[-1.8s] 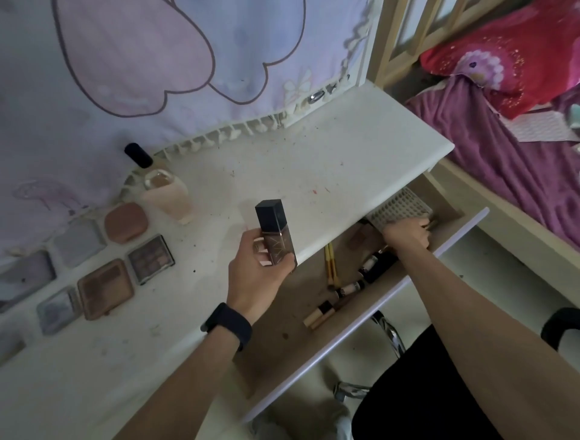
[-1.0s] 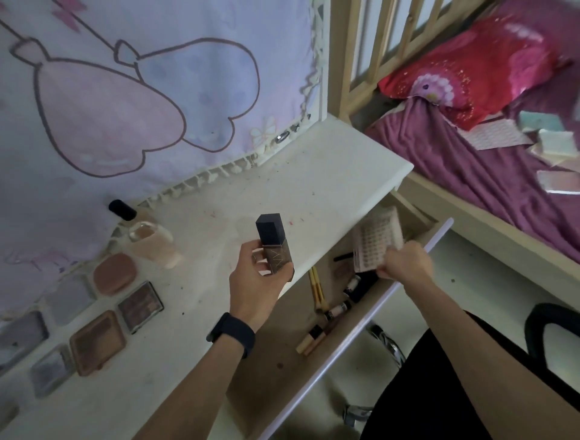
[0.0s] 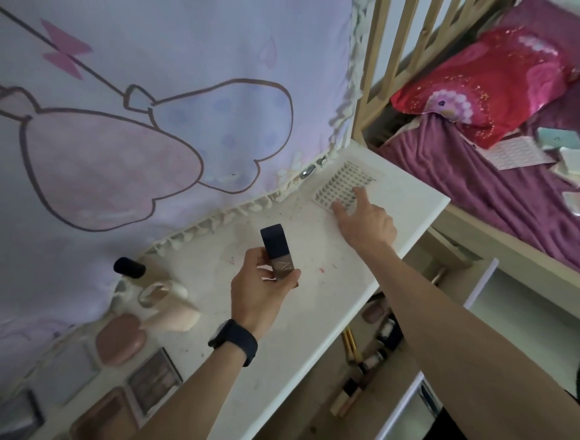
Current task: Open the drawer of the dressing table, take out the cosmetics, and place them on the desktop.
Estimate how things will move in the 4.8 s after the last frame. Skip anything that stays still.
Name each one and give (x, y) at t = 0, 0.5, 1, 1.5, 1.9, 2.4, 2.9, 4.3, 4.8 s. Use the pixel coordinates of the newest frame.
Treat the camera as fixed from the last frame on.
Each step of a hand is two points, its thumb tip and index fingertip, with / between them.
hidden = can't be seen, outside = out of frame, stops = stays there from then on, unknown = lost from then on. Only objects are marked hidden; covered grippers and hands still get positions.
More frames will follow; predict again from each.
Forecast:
square foundation bottle with black cap: (278, 252) (254, 296) (187, 356) (196, 348) stops
pair of yellow makeup brushes: (350, 344) (350, 344) (350, 344) (350, 344) (350, 344) (350, 344) (346, 323) (307, 438) (219, 439)
peach cosmetic stick and black-and-white tube: (364, 374) (364, 374) (364, 374) (364, 374) (364, 374) (364, 374) (364, 374) (361, 404) (368, 409)
left hand: (296, 275)/(278, 259) (278, 314)/(253, 297) (215, 356)/(193, 351) (222, 351)/(198, 346) (227, 378)/(195, 366) (348, 391)/(338, 366) (352, 343)/(337, 342) outside outside
right hand: (337, 200)/(357, 187) (315, 243)/(353, 209) (277, 333)/(297, 287) (277, 334)/(296, 288) (276, 333)/(294, 288) (393, 378)/(390, 366) (400, 375)/(398, 374) (368, 387)/(375, 384) (373, 399)/(379, 398)

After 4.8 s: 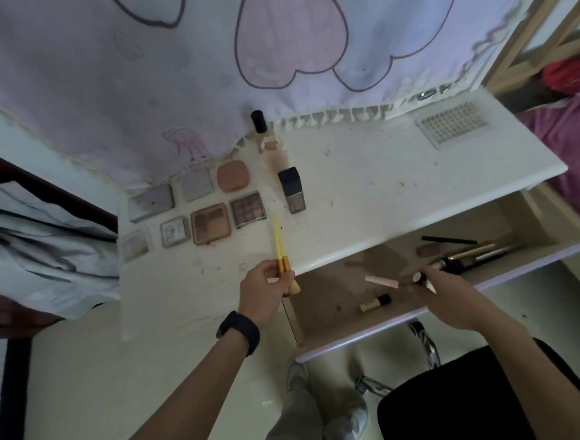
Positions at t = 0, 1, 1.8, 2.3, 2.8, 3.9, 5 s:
pair of yellow makeup brushes: (283, 256) (283, 236) stops
peach cosmetic stick and black-and-white tube: (403, 281) (360, 212) (316, 139) (288, 139) (290, 134) (287, 141) (287, 141)
left hand: (290, 269)/(285, 263) (272, 214)/(267, 222) (267, 176)/(260, 151) (268, 178)/(261, 152) (267, 179)/(261, 154) (267, 206)/(266, 185) (444, 271)/(441, 256)
right hand: (407, 285)/(411, 289) (364, 215)/(361, 219) (309, 136)/(319, 141) (292, 137)/(300, 130) (284, 136)/(296, 131) (359, 211)/(358, 203) (466, 283)/(458, 282)

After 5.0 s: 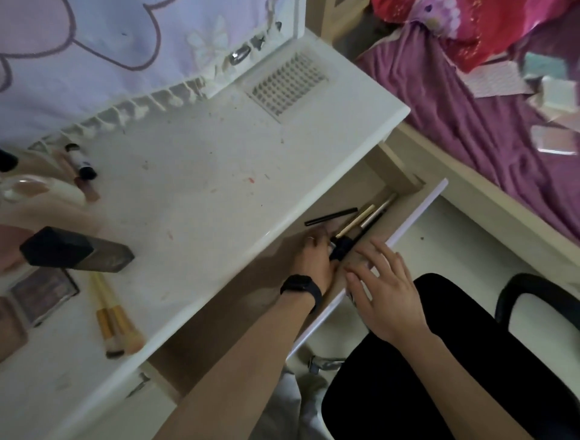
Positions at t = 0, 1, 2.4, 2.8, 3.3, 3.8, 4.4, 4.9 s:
navy lipstick and black-and-white tube: (339, 248) (303, 278) outside outside outside (20, 97) (99, 136) (97, 136)
slim gold cosmetic tube: (355, 221) (343, 236) (103, 151) (88, 163) stops
left hand: (336, 256)/(330, 239) (304, 291)/(299, 294) outside outside outside outside/(14, 87) (18, 220)/outside (38, 226)/(7, 196)
right hand: (353, 274)/(348, 269) (349, 229)/(345, 220) (97, 162)/(110, 141) (63, 133)/(74, 132) (21, 97)/(27, 94) (10, 96)/(24, 93) (94, 149)/(117, 153) (88, 138)/(100, 121)

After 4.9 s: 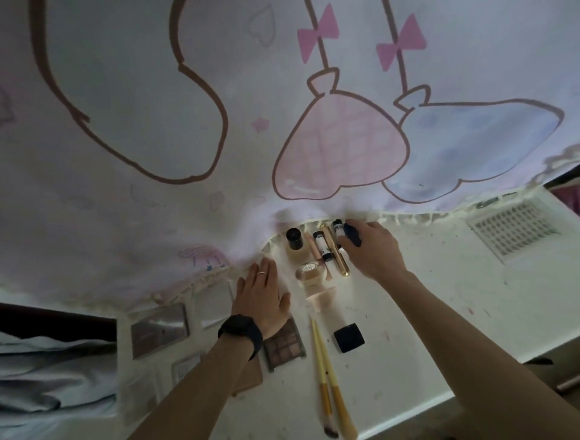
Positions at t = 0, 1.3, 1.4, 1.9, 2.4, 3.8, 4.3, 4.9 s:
navy lipstick and black-and-white tube: (347, 234) (351, 247) stops
small beige concealer with black cap: hidden outside outside outside (494, 432) (447, 305) (365, 240) (366, 246)
dusty pink lip gloss: (499, 377) (499, 377) (499, 377) (499, 377) (499, 378) (459, 299) (374, 237) (375, 241)
left hand: (286, 288)/(270, 257) outside outside outside (505, 425)/(495, 408) (361, 277)/(369, 266) (272, 294)/(263, 275) (272, 290)/(262, 266)
right hand: (344, 236)/(347, 220) outside outside outside (514, 398)/(503, 365) (454, 302)/(452, 299) (371, 236)/(378, 244) (385, 242)/(386, 237)

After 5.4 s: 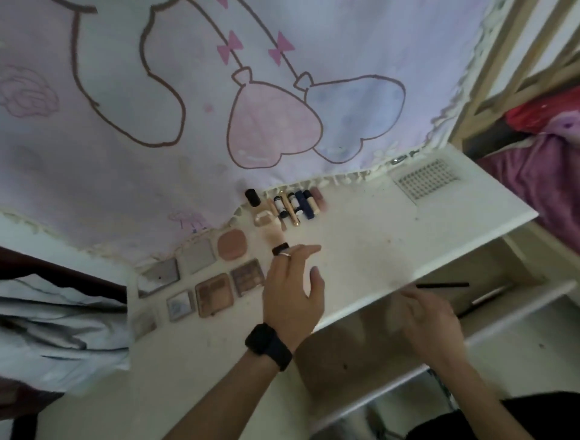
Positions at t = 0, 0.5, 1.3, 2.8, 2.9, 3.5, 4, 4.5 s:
black eyeliner pen: (442, 285) (442, 285) (474, 309) (376, 268) (351, 241) (287, 181) (325, 196) (341, 203)
black and silver makeup pencils: (482, 300) (482, 300) (493, 300) (400, 254) (378, 240) (334, 204) (333, 206) (332, 208)
left hand: (315, 267)/(318, 246) (442, 320)/(447, 301) (463, 316)/(460, 319) (381, 264)/(384, 270) (356, 235)/(358, 240) (288, 173)/(291, 178) (327, 186)/(325, 188) (322, 216)/(322, 198)
right hand: (407, 312)/(403, 300) (495, 335)/(496, 327) (508, 303)/(497, 293) (396, 250)/(399, 244) (375, 234)/(381, 230) (336, 198)/(340, 197) (331, 206)/(327, 203) (351, 211)/(348, 205)

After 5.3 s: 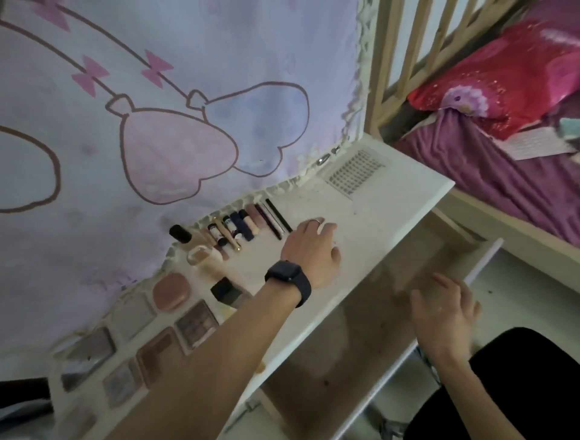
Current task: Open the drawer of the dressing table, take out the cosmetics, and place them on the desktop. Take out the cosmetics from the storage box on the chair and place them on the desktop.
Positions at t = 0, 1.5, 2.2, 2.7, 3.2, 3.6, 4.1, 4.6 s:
wooden drawer with lilac front: (412, 345) (374, 309) (372, 297) outside outside hidden hidden hidden
left hand: (335, 243)/(332, 218) (345, 292)/(359, 264) (352, 294)/(361, 266) (510, 314)/(518, 284) unknown
right hand: (414, 296)/(433, 280) (374, 304)/(374, 297) (368, 310)/(376, 290) outside unknown

